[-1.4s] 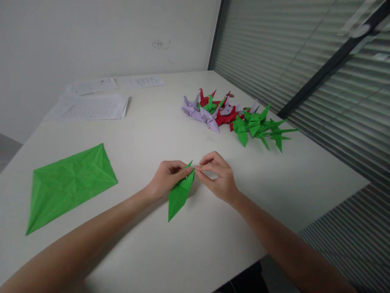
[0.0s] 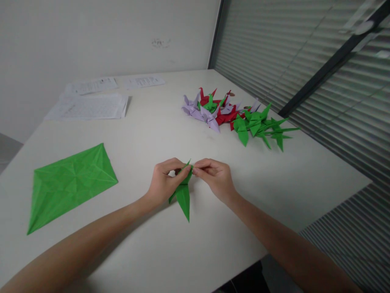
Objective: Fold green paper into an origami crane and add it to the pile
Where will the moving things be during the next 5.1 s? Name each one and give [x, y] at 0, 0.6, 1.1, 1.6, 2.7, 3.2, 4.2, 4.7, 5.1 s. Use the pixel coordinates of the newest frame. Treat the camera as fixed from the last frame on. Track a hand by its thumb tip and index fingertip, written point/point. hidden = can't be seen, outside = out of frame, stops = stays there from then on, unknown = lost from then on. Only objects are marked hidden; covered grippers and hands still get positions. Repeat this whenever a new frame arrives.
green origami crane: [182, 190] [183, 189] [182, 189] [183, 189] [183, 185] [195, 166] [195, 169] [195, 171] [198, 169]
left hand: [190, 168]/[190, 174] [191, 167]/[191, 173] [191, 168]/[190, 172] [196, 169]/[192, 173] [195, 165]/[192, 167] [182, 155]/[189, 159] [198, 172]/[193, 179] [198, 174]/[196, 183] [197, 176]/[194, 188]
right hand: [192, 170]/[195, 170] [194, 169]/[195, 160] [191, 170]/[194, 172] [193, 169]/[196, 172] [184, 177]/[190, 179] [199, 161]/[202, 165] [193, 164]/[196, 165] [193, 165]/[194, 172] [200, 159]/[200, 164]

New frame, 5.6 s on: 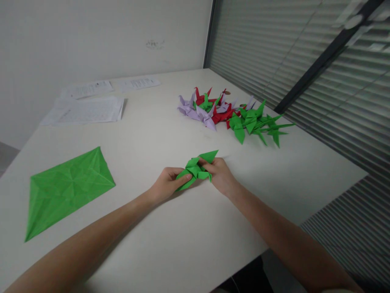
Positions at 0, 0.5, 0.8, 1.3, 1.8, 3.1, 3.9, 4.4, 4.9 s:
green origami crane: [195, 169] [195, 168] [195, 169] [193, 168] [193, 169] [195, 169] [194, 167] [194, 167] [196, 162]
left hand: [194, 175]/[190, 185] [192, 175]/[190, 184] [192, 178]/[190, 186] [193, 174]/[189, 178] [191, 176]/[188, 180] [193, 179]/[190, 182] [190, 175]/[189, 179] [189, 177]/[189, 179] [185, 173]/[182, 177]
right hand: [196, 158]/[196, 165] [199, 155]/[199, 163] [197, 157]/[197, 165] [196, 158]/[197, 165] [197, 157]/[197, 163] [199, 156]/[201, 163] [199, 155]/[201, 162] [199, 155]/[203, 163] [204, 151]/[204, 157]

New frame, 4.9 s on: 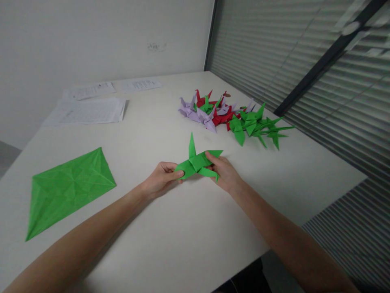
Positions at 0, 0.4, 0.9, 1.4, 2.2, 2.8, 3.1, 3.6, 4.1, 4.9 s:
green origami crane: [197, 163] [207, 150] [304, 126] [273, 126] [271, 130] stops
creased green paper square: [72, 186] [72, 186] [72, 186] [72, 186] [70, 186] [109, 171] [169, 157] [192, 173] stops
left hand: [186, 174]/[182, 179] [176, 159]/[175, 162] [173, 156]/[175, 159] [169, 172]/[170, 176] [103, 192]/[106, 185] [139, 173]/[140, 176] [148, 133]/[150, 137] [180, 162]/[178, 150] [194, 182]/[189, 159] [180, 165]/[173, 147]
right hand: [204, 152]/[204, 158] [217, 142]/[220, 148] [304, 137]/[305, 136] [285, 127]/[281, 128] [206, 146]/[203, 147] [196, 156]/[194, 158] [205, 154]/[203, 137] [201, 160]/[205, 139] [174, 163]/[174, 149] [183, 163]/[184, 148]

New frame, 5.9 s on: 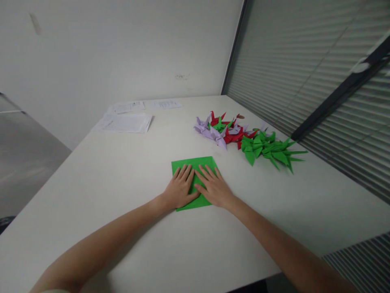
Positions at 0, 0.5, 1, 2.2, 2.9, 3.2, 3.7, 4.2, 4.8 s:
creased green paper square: [196, 181] [197, 182] [199, 178] [198, 171] [198, 170] [199, 169] [198, 169] [199, 169] [202, 170]
left hand: [201, 192]/[196, 171] [194, 204]/[198, 184] [194, 201]/[191, 203] [191, 194]/[192, 193] [189, 193]/[195, 184] [189, 193]/[194, 186] [189, 193]/[192, 183] [188, 194]/[193, 184] [188, 194]/[193, 194]
right hand: [193, 186]/[194, 171] [196, 184]/[197, 169] [210, 176]/[207, 172] [221, 178]/[216, 176] [224, 179]/[217, 175] [222, 182]/[213, 178] [221, 184]/[211, 178] [216, 189]/[209, 178] [231, 178]/[219, 171]

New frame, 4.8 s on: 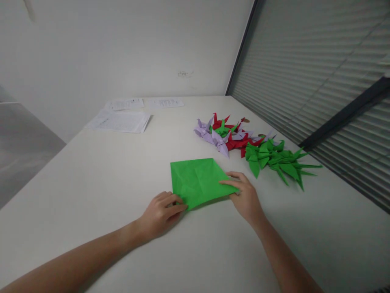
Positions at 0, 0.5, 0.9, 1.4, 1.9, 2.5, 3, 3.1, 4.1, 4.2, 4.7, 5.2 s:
creased green paper square: [200, 181] [204, 181] [193, 185] [198, 184] [199, 184] [198, 184] [198, 184] [198, 184] [215, 207] [213, 207] [206, 201] [205, 200]
right hand: [232, 192]/[219, 183] [233, 183]/[232, 179] [233, 174]/[229, 169] [222, 181]/[222, 180] [224, 181]/[223, 179] [224, 180]/[223, 179] [224, 180]/[223, 179] [224, 180]/[224, 179] [233, 182]/[234, 177] [233, 181]/[234, 177] [227, 186]/[230, 180] [224, 191]/[224, 183]

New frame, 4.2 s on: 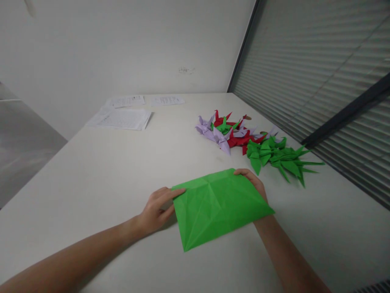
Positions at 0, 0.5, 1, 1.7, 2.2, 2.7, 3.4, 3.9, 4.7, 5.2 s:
creased green paper square: [215, 203] [208, 197] [207, 196] [207, 190] [206, 188] [203, 184] [206, 191] stops
left hand: [177, 202]/[185, 190] [178, 202]/[186, 188] [180, 204]/[187, 190] [182, 211]/[189, 194] [181, 211]/[189, 194] [176, 191]/[183, 187] [180, 197]/[186, 192] [182, 202]/[186, 194] stops
right hand: [235, 177]/[235, 174] [228, 183]/[231, 177] [226, 187]/[226, 179] [229, 182]/[228, 180] [229, 182]/[229, 180] [224, 185]/[226, 184] [229, 182]/[230, 179] stops

